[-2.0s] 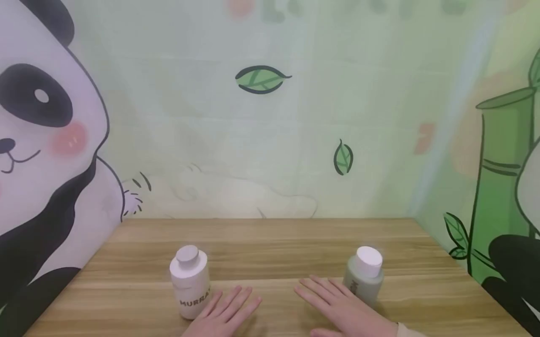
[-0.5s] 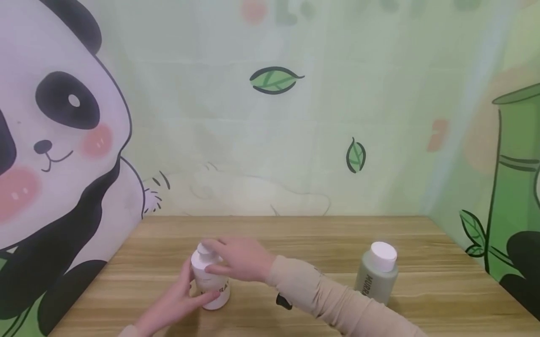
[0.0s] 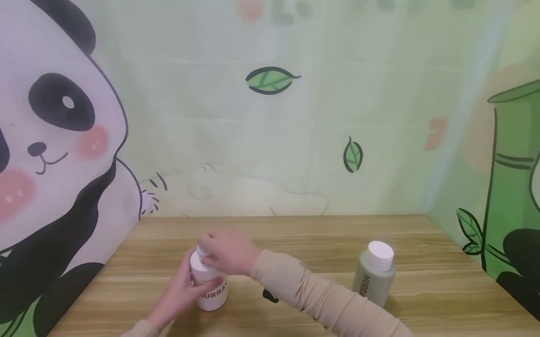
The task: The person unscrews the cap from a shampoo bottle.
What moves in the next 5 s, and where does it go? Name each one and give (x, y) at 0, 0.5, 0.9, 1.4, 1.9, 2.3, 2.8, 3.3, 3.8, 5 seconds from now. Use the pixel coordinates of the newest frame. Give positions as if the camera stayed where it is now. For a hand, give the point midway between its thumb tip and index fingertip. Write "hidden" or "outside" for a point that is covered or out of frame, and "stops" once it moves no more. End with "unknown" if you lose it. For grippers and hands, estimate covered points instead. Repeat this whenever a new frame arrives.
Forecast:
white shampoo bottle: (209, 282) (228, 285) (251, 295) (265, 306) stops
white shampoo bottle's cap: (205, 252) (234, 256) (266, 269) (281, 287) stops
left hand: (214, 253) (242, 259) (267, 273) (275, 286) (273, 286) stops
right hand: (207, 249) (234, 252) (259, 265) (270, 276) (271, 280) (272, 285) (274, 280) (273, 282) (273, 274) (273, 279)

